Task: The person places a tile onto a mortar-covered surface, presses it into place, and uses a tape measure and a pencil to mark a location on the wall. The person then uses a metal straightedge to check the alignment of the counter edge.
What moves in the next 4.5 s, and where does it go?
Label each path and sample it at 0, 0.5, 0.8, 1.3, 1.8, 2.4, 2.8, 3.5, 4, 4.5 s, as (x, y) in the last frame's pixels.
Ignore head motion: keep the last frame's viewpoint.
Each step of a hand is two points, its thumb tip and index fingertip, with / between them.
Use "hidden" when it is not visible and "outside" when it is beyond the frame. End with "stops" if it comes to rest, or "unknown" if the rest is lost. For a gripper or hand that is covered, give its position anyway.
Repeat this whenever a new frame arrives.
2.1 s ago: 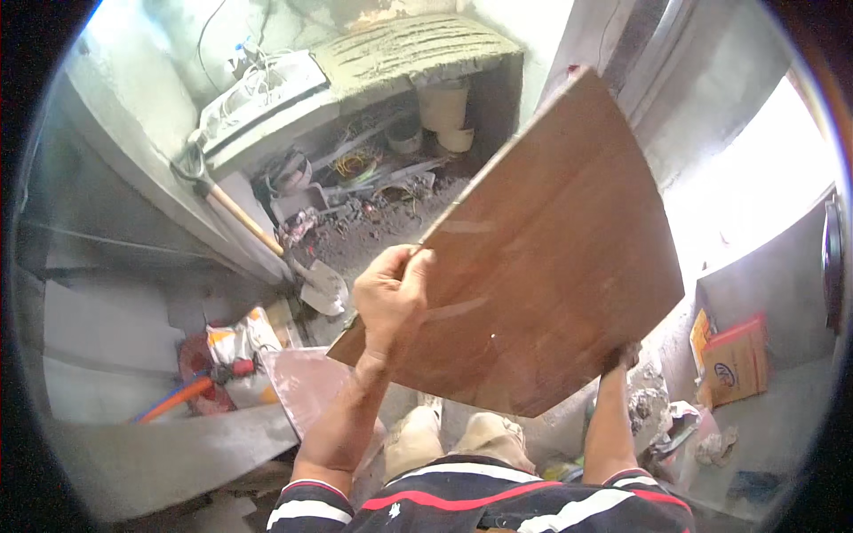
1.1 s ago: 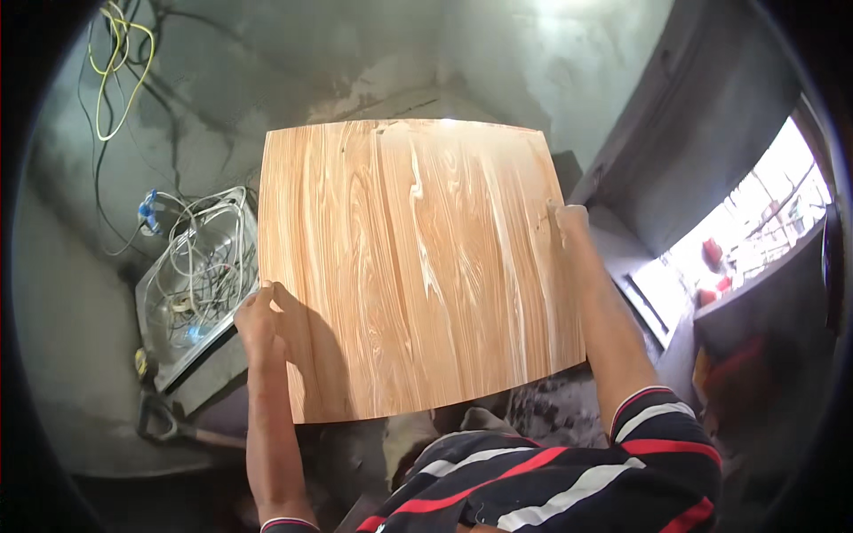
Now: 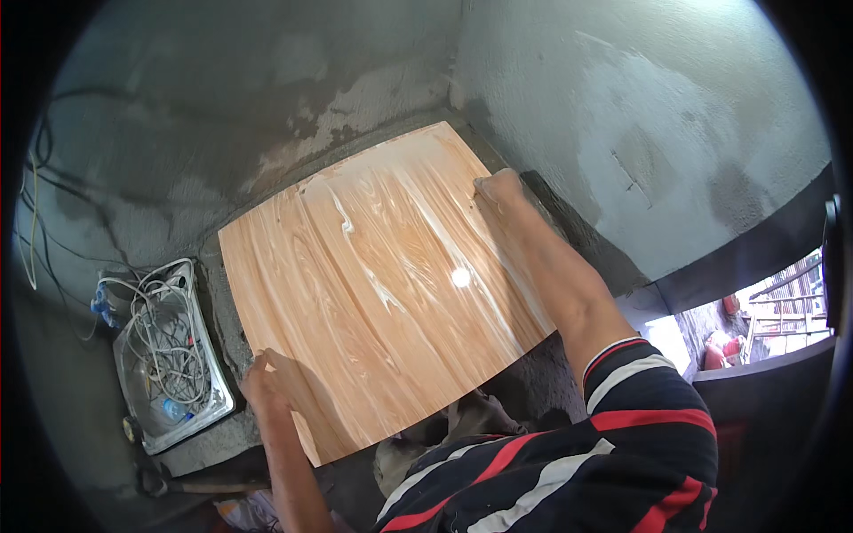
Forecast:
large wood-grain tile: (384, 282) (390, 259) (395, 256) (396, 257) (393, 257) (394, 254) (394, 254) (394, 254) (402, 237) (405, 238)
left hand: (260, 354)/(262, 353) (279, 320)/(279, 324) (286, 316)/(285, 319) (288, 316)/(289, 318) (286, 316)/(286, 320) (261, 309)/(251, 309) (231, 286)/(217, 276) (296, 407)/(280, 382) (367, 400)/(354, 361) (383, 404)/(373, 364)
right hand: (474, 183)/(488, 187) (477, 165)/(487, 170) (478, 162)/(488, 167) (476, 162)/(488, 162) (477, 164)/(484, 163) (473, 126)/(482, 123) (546, 160)/(548, 172) (503, 320)/(499, 334) (525, 294)/(516, 311) (522, 285)/(518, 300)

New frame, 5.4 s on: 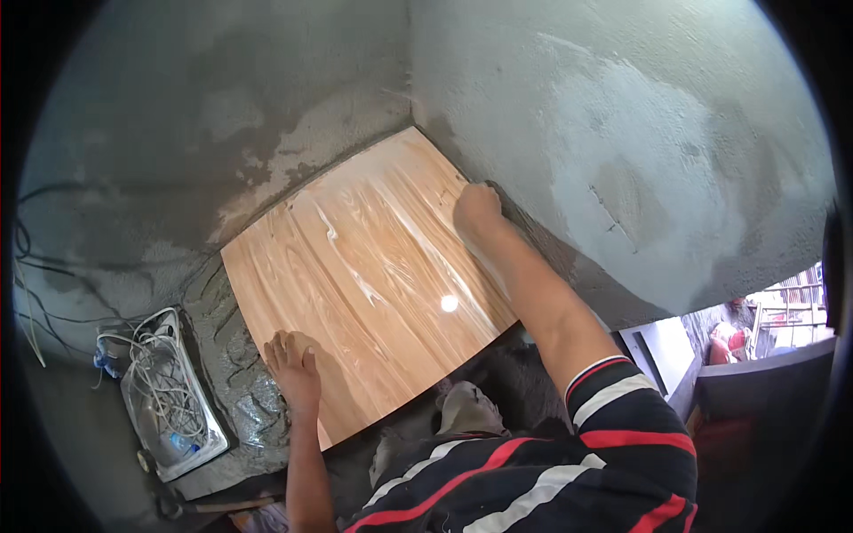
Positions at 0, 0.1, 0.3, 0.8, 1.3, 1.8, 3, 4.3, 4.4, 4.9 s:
large wood-grain tile: (367, 277) (367, 276) (367, 277) (364, 284) (378, 271) (391, 268) (358, 269) outside stops
left hand: (309, 352)/(288, 337) (310, 351)/(289, 336) (311, 352)/(289, 337) (312, 350)/(290, 335) (313, 350)/(293, 334) (307, 351)/(288, 335) (311, 351)/(286, 339) outside outside (505, 529)/(507, 528)
right hand: (468, 202)/(473, 200) (467, 202)/(472, 199) (468, 200)/(475, 196) (464, 199)/(472, 196) (435, 202)/(447, 193) (430, 219)/(437, 208) (432, 184)/(440, 178) (191, 440)/(199, 443) (194, 460)/(204, 467) (230, 520)/(242, 523)

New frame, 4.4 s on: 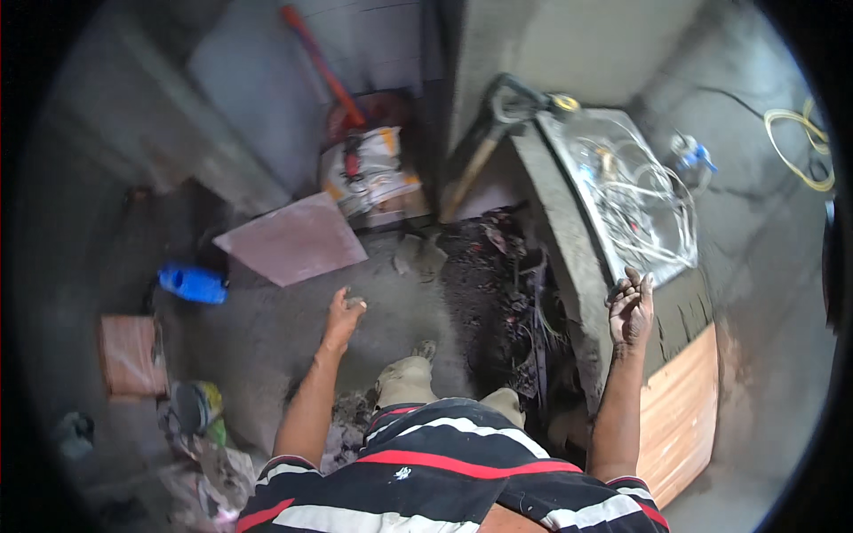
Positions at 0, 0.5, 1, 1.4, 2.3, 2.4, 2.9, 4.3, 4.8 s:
left hand: (362, 309)/(350, 291) (342, 461)/(340, 461) (340, 437)/(340, 441) (338, 450)/(341, 453) (241, 433)/(246, 435) (223, 433)/(230, 434) (218, 438)/(226, 439) (191, 411)/(194, 406) (184, 413)/(187, 411)
right hand: (650, 275)/(627, 269) (518, 224)/(503, 234) (299, 241)/(303, 253) (214, 281)/(220, 284) (160, 290)/(165, 288) (144, 304)/(148, 303) (118, 351)/(121, 349) (183, 418)/(184, 415) (185, 418)/(186, 414)

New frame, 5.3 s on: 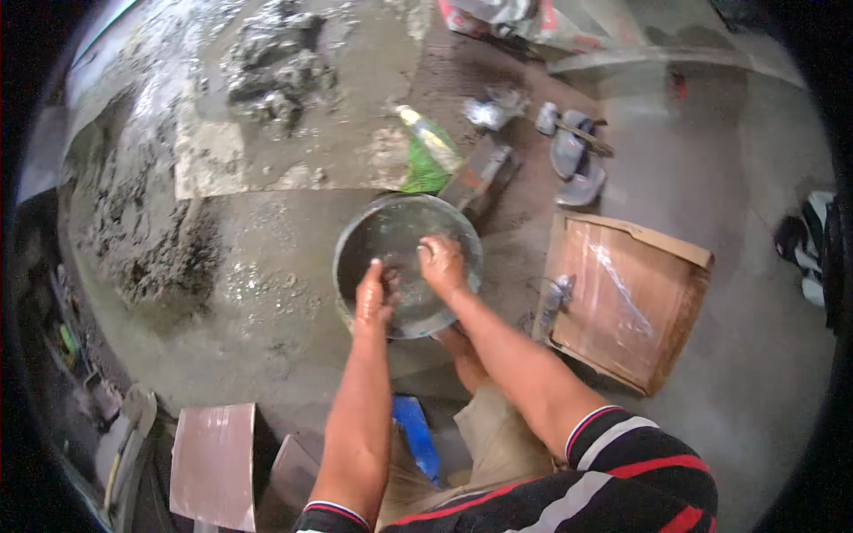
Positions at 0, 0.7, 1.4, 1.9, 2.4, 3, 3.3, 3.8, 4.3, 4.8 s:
left hand: (377, 257)/(391, 263) (466, 290)/(462, 288) (308, 482)/(304, 474) (327, 503)/(328, 498) (229, 517)/(232, 509) (153, 489)/(154, 486) (133, 497)/(136, 495) unknown
right hand: (423, 249)/(423, 244) (452, 277)/(440, 271) (353, 366)/(332, 342) (219, 317)/(216, 301) (113, 239)/(120, 219) (49, 334)/(52, 326) (50, 363)/(51, 354) (35, 333)/(34, 327) unknown

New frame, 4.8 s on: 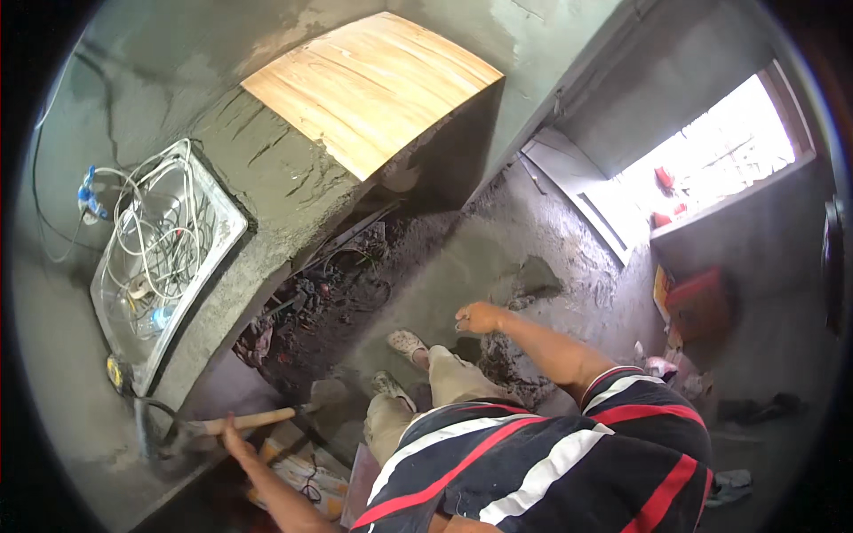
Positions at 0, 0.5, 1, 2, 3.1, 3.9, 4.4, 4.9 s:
shovel with wooden shaft: (253, 421) (422, 269) (500, 172) (488, 158) (359, 219) stops
yellow and black tape measure: (117, 373) (117, 373) (117, 373) (117, 373) (111, 368) (266, 450) (306, 484) (243, 488)
yellow pencil: hidden hidden hidden (124, 309) (124, 309) (124, 309) (132, 296) (109, 318)
left hand: (232, 407)/(231, 411) (433, 279)/(426, 259) (500, 194)/(486, 165) (392, 423)/(382, 424) (127, 352)/(115, 352) (262, 464)/(258, 450) (300, 497)/(295, 475) (244, 499)/(236, 474)
right hand: (461, 327)/(462, 317) (429, 313)/(427, 284) (495, 168)/(494, 174) (486, 148)/(490, 154) (397, 327)/(396, 325) (138, 291)/(144, 284) (150, 293)/(157, 291) (139, 278)/(138, 281)

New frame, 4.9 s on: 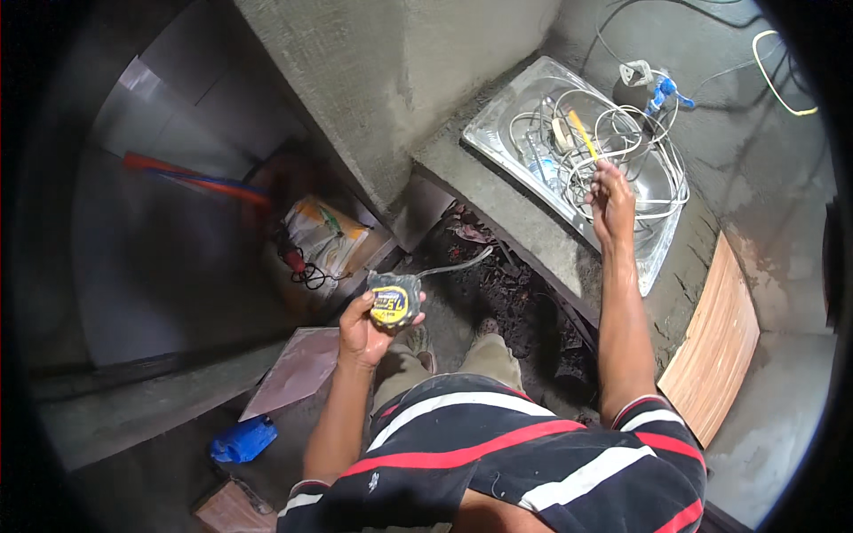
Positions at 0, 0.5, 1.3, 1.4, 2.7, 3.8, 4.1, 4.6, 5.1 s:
yellow and black tape measure: (392, 301) (412, 308) (376, 320) (384, 313) (359, 206) (359, 218) (360, 215) (357, 218) (356, 222)
yellow pencil: (584, 136) (523, 339) (576, 177) (571, 176) hidden (528, 203) (540, 262) (485, 192) (420, 176)
left hand: (371, 296)/(394, 277) (380, 300)/(415, 266) (389, 307)/(383, 289) (392, 300)/(387, 287) (372, 209)/(361, 204) (367, 206)/(364, 207) stops
right hand: (606, 170)/(599, 163) (490, 264)/(481, 266) (565, 122)/(564, 131) (556, 123)/(556, 133) (494, 85)/(498, 93) (473, 139)/(469, 150) (478, 215)/(471, 227) (483, 206)/(473, 209) (423, 187)/(418, 190)

